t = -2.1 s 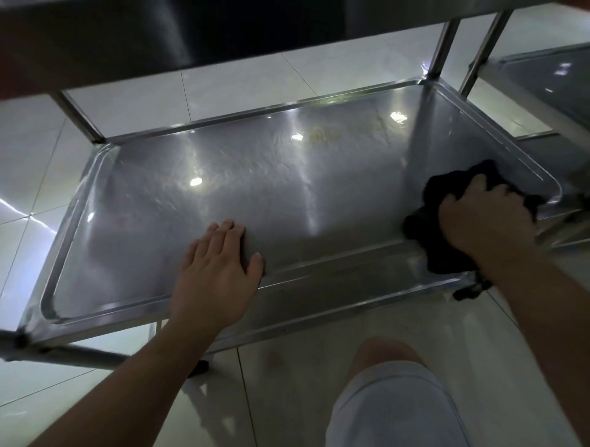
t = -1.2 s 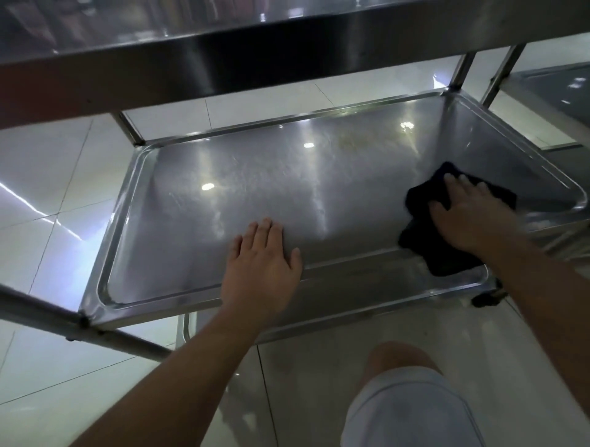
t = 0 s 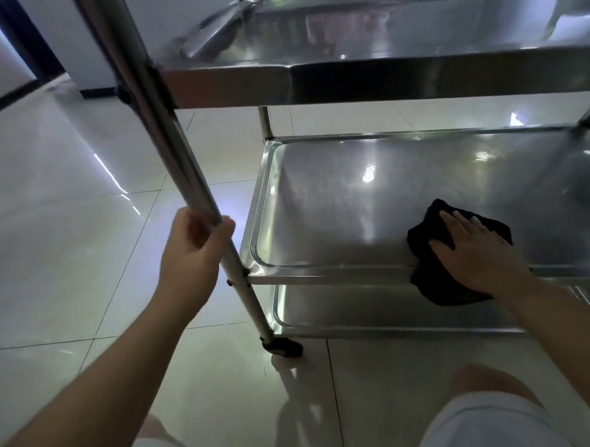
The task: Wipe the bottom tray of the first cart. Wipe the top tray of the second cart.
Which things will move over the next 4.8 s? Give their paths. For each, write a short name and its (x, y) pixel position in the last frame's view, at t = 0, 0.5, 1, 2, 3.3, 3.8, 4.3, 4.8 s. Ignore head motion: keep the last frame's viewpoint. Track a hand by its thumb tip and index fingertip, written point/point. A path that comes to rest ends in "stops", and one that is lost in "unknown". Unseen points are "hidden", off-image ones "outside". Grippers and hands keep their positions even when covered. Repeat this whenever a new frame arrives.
dark purple cleaning cloth: (454, 251) (294, 227) (286, 259) (423, 314) outside outside outside outside
left hand: (229, 223)/(220, 218) (230, 215)/(226, 220) (228, 218)/(225, 222) (215, 269)/(200, 257) unknown
right hand: (433, 237)/(444, 210) (274, 212)/(284, 188) (260, 259)/(258, 230) (395, 278)/(413, 297) outside outside outside outside

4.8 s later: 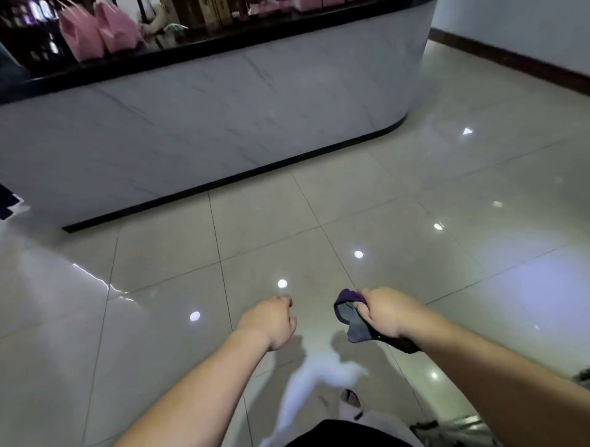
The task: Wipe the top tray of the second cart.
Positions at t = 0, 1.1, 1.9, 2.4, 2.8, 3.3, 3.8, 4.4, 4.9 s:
dark purple cleaning cloth: (364, 323) (468, 202) outside outside outside outside outside outside outside
left hand: (292, 315)/(288, 300) (428, 164)/(431, 160) (579, 145)/(582, 147) outside outside outside outside outside outside
right hand: (356, 300)/(360, 302) (479, 186)/(478, 198) outside outside outside outside outside outside outside

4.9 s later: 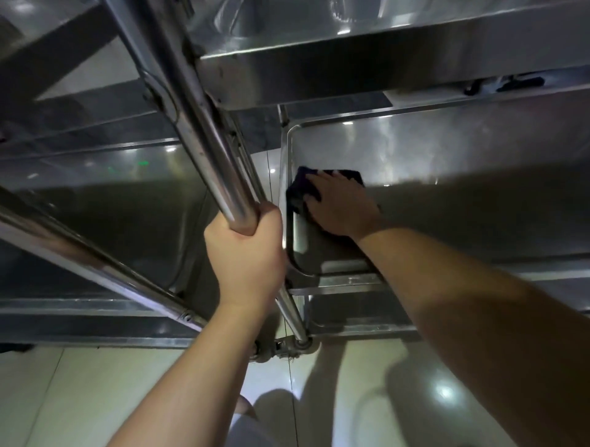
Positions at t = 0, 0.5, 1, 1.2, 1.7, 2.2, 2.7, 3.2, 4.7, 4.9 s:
dark purple cleaning cloth: (321, 192) (440, 174) (318, 253) (440, 232) (318, 254) (572, 207) (302, 224) (334, 258) (526, 233) (530, 230)
left hand: (268, 207)/(256, 237) (269, 209)/(267, 235) (265, 211)/(266, 232) (269, 210)/(273, 228) (268, 212)/(273, 229) (266, 212)/(280, 231) (268, 215)/(272, 235) (270, 215)/(268, 232) (463, 253)/(441, 227) (475, 243)/(457, 224)
right hand: (310, 194)/(311, 176) (425, 166)/(426, 172) (303, 264)/(289, 236) (424, 238)/(416, 207) (287, 270)/(273, 238) (555, 186)/(542, 185) (281, 223)/(273, 199) (320, 271)/(302, 245) (513, 234)/(501, 201) (515, 235)/(503, 201)

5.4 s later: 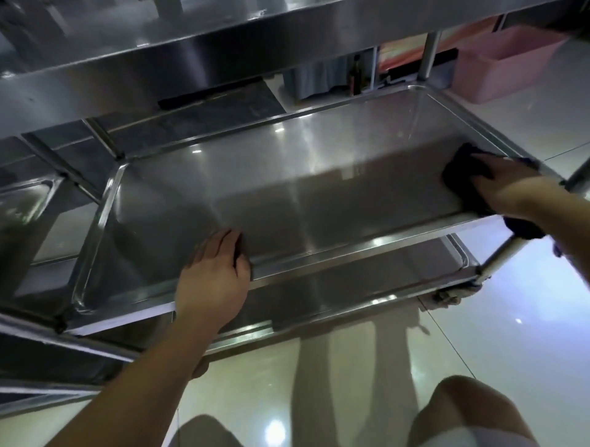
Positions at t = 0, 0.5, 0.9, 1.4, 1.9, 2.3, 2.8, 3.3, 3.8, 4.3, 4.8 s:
dark purple cleaning cloth: (489, 184) (277, 214) (423, 153) (256, 198) (453, 144) (389, 204) (488, 156) (341, 223) (444, 197) (277, 238) (264, 262)
left hand: (240, 255)/(235, 234) (238, 259)/(233, 240) (241, 255)/(234, 236) (240, 257)/(235, 239) (243, 254)/(235, 234) (244, 254)/(236, 237) (243, 255)/(236, 236) (244, 256)/(236, 237) (242, 257)/(233, 240) (239, 250)/(235, 230) (220, 264)/(224, 260)
right hand: (465, 177)/(459, 166) (263, 224)/(253, 201) (406, 139)/(406, 138) (245, 210)/(233, 202) (440, 143)/(435, 131) (378, 215)/(364, 189) (472, 149)/(481, 140) (322, 241)/(324, 218) (431, 201)/(438, 192) (268, 249)/(277, 238) (264, 254)/(282, 266)

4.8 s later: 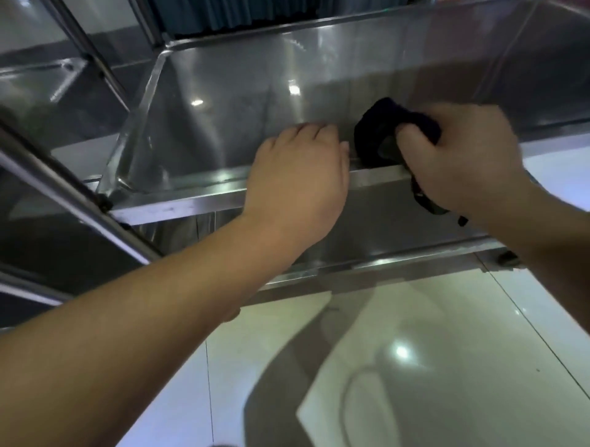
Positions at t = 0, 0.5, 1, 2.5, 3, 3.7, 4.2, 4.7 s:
dark purple cleaning cloth: (395, 143) (331, 257) (283, 287) (367, 202) (220, 257) (236, 271) (368, 245) (374, 243)
left hand: (334, 140)/(325, 147) (256, 276)/(256, 237) (188, 332)/(186, 318) (173, 251)/(172, 265) (175, 253)/(175, 265) (174, 252)/(178, 268) (173, 254)/(182, 265) (219, 322)/(203, 330)
right hand: (407, 122)/(415, 153) (328, 236)/(343, 258) (273, 265)/(289, 283) (363, 191)/(368, 198) (199, 267)/(195, 243) (222, 279)/(219, 255) (358, 247)/(357, 227) (366, 247)/(363, 226)

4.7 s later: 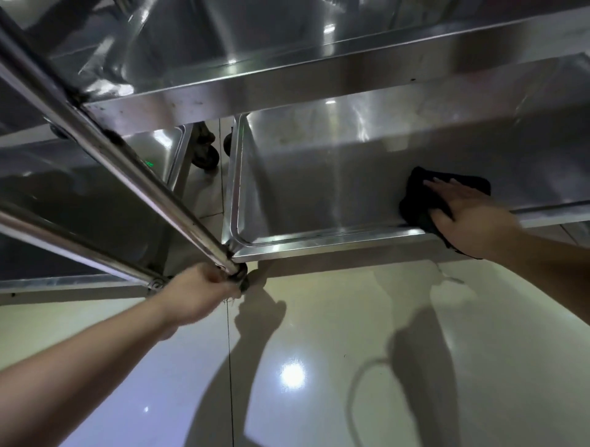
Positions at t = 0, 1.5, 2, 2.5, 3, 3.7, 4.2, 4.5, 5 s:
dark purple cleaning cloth: (441, 203) (587, 148) (415, 199) outside (439, 166) outside outside outside outside
left hand: (241, 286)/(222, 295) (361, 217)/(349, 193) stops
right hand: (430, 206)/(425, 183) (572, 140)/(576, 130) (401, 210)/(395, 179) outside (433, 176)/(418, 153) outside outside outside outside

